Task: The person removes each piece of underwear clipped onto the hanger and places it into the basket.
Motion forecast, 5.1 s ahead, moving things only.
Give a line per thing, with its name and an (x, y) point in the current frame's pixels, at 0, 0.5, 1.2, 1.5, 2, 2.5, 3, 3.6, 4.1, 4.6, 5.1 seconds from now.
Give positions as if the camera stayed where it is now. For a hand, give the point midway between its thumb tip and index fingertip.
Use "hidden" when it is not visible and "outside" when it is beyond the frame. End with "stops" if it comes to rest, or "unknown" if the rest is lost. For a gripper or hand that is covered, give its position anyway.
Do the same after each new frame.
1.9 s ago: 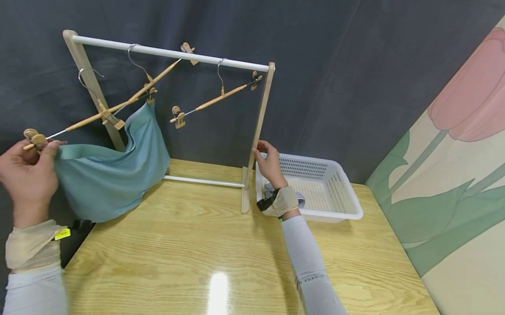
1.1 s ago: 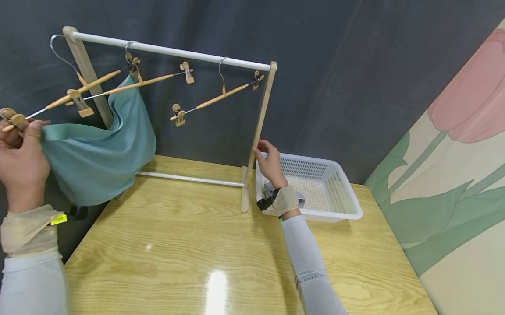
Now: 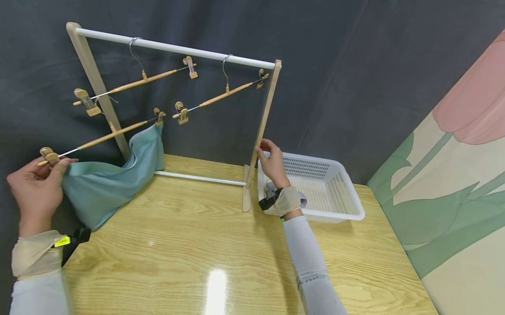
wooden clip hanger: (113, 135) (161, 168) (207, 171) (226, 171) (243, 172) (267, 175) (275, 183) (274, 183) stops
teal underwear: (114, 184) (142, 196) (185, 206) (200, 208) (216, 209) (242, 215) (250, 222) (252, 223) (251, 224) (251, 223) (259, 230)
left hand: (71, 155) (119, 182) (164, 177) (185, 173) (203, 169) (224, 162) (234, 168) stops
right hand: (262, 144) (263, 140) (221, 169) (233, 172) (251, 174) (275, 177) (283, 185) stops

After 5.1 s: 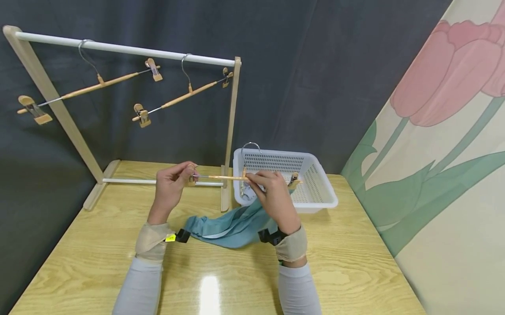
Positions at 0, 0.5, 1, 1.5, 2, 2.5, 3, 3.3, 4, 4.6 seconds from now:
wooden clip hanger: (241, 179) (243, 178) (240, 180) (236, 179) (228, 175) stops
teal underwear: (233, 227) (234, 227) (237, 226) (238, 226) (242, 223) (241, 223) (242, 222) (242, 222) (244, 222) (235, 228)
left hand: (201, 166) (213, 167) (232, 179) (227, 179) (219, 177) stops
right hand: (251, 180) (252, 180) (249, 181) (252, 178) (277, 173) (281, 170) (281, 172) stops

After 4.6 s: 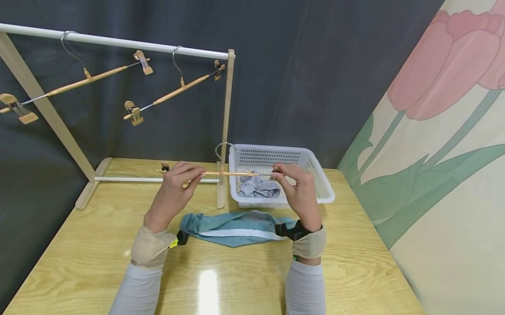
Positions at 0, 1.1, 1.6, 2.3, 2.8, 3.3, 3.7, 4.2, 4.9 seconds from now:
wooden clip hanger: (222, 173) (219, 172) (215, 171) (197, 168) (163, 168) (115, 164) (95, 131) (98, 92) (113, 80)
left hand: (211, 174) (210, 174) (205, 172) (187, 171) (150, 173) (98, 172) (72, 141) (79, 101) (92, 85)
right hand: (277, 172) (275, 167) (274, 163) (255, 144) (232, 132) (229, 133) stops

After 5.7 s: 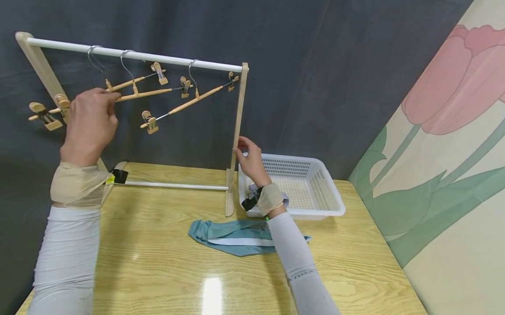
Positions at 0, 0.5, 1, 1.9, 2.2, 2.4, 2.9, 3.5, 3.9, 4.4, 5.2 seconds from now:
teal underwear: (239, 237) (239, 237) (239, 237) (255, 237) (255, 237) (252, 237) (238, 240) (242, 245) (233, 246) (227, 241) (226, 221)
left hand: (120, 98) (116, 94) (193, 180) (258, 235) (250, 232) (243, 233) (229, 223) (238, 238) (234, 232) (233, 228) (231, 207)
right hand: (239, 143) (239, 144) (258, 163) (331, 184) (337, 187) stops

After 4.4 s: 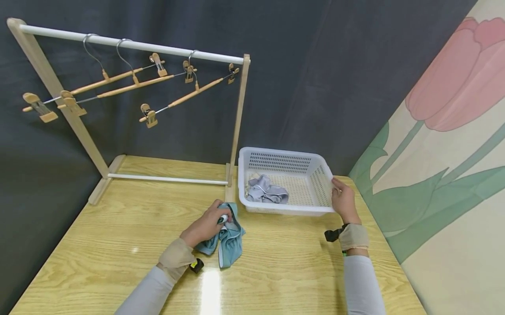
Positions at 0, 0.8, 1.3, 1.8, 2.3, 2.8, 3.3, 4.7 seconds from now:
teal underwear: (226, 236) (226, 216) (223, 179) (245, 157) (261, 166) (267, 183) (269, 185) (272, 187)
left hand: (233, 223) (230, 202) (231, 168) (250, 147) (268, 151) (272, 171) (270, 176) (273, 188)

